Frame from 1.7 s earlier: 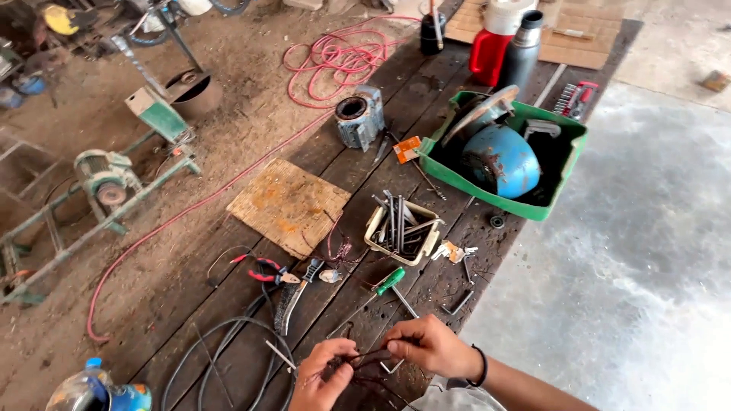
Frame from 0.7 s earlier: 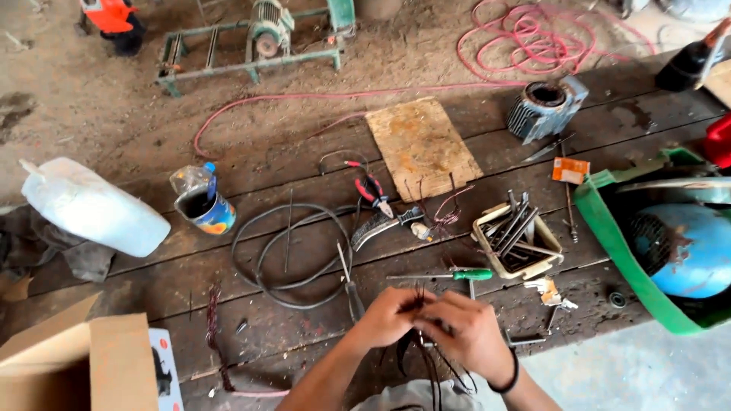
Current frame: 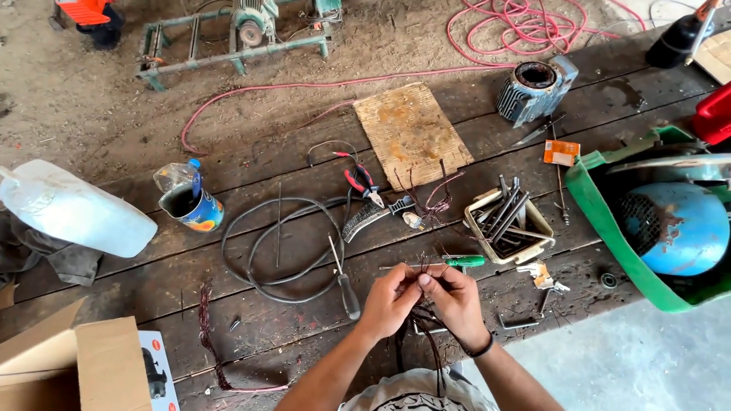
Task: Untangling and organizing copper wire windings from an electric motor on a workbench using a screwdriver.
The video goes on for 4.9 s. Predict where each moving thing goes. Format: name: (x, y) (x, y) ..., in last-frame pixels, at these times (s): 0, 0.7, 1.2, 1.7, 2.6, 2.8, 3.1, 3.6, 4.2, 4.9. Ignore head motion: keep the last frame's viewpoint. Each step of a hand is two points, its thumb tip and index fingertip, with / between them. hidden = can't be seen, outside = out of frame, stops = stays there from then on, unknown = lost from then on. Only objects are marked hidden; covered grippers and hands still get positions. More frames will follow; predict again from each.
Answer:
tangled dark copper wire bundle: (416, 313) (414, 314) (410, 319) (406, 324) stops
left hand: (424, 284)/(417, 290) (412, 279)/(414, 279) (405, 283)/(406, 285) (413, 289)/(412, 292) (408, 287)/(409, 284) (408, 287)/(410, 284) (404, 286)/(407, 286) (409, 290)/(411, 287) (412, 292)/(409, 287) (404, 286)/(404, 283)
right hand: (422, 281)/(419, 278) (429, 272)/(426, 264) (435, 272)/(430, 269) (414, 281)/(414, 280) (419, 276)/(416, 283) (419, 276)/(417, 284) (422, 275)/(420, 281) (415, 283)/(411, 268) (408, 279)/(407, 285) (417, 275)/(415, 278)

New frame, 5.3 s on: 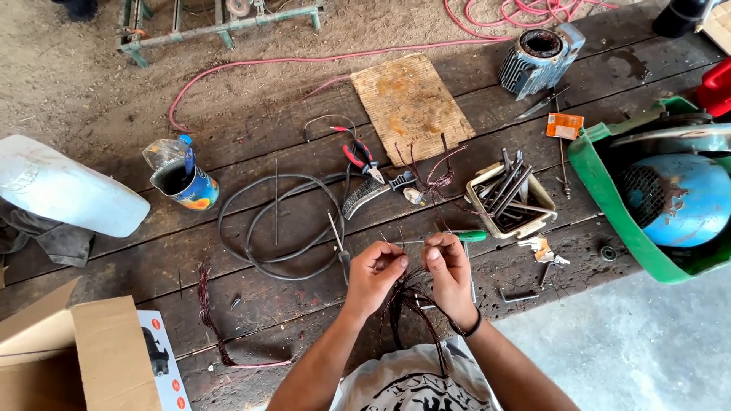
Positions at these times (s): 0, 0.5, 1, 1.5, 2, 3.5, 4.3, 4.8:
left hand: (406, 260)/(402, 257) (413, 265)/(411, 261) (416, 271)/(415, 259) (417, 274)/(418, 269) (412, 267)/(416, 262) (411, 262)/(415, 262) (413, 266)/(417, 264) (415, 268)/(419, 267)
right hand: (432, 250)/(430, 245) (416, 249)/(415, 249) (420, 245)/(417, 247) (426, 253)/(425, 250) (429, 249)/(428, 244) (428, 248)/(433, 246) (419, 251)/(417, 253) (422, 254)/(419, 249)

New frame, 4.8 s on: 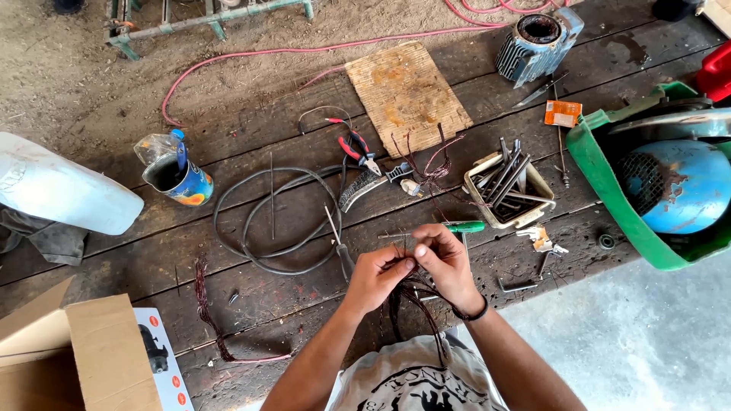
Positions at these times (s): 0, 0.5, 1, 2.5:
tangled dark copper wire bundle: (405, 289) (403, 297) (389, 296) (373, 321)
left hand: (413, 260)/(417, 258) (409, 263)/(416, 270) (392, 274)/(401, 279) (370, 311)/(367, 314)
right hand: (420, 245)/(417, 240) (410, 257)/(412, 255) (413, 269)/(425, 259) (380, 338)/(382, 338)

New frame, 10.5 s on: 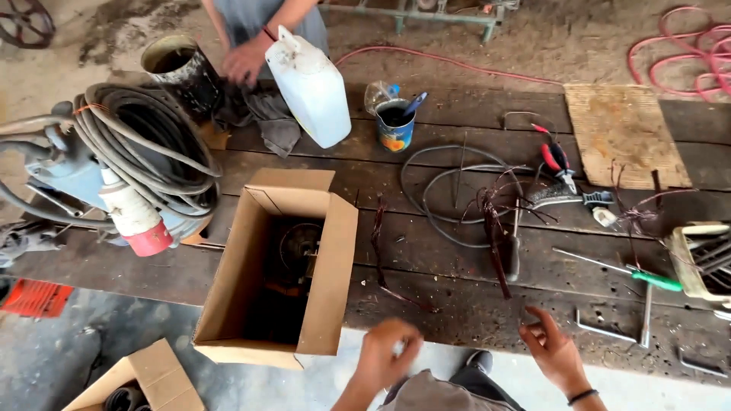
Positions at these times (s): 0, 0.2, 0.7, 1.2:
narrow dark copper wire bundle: (378, 260) (378, 260) (422, 269) (537, 287)
left hand: (410, 337)/(397, 345) (395, 273)/(388, 258) (419, 284)/(401, 265) (524, 330)/(509, 298)
right hand: (523, 330)/(527, 310) (532, 335)/(527, 324) (543, 316)/(533, 311) (528, 264)/(508, 242)

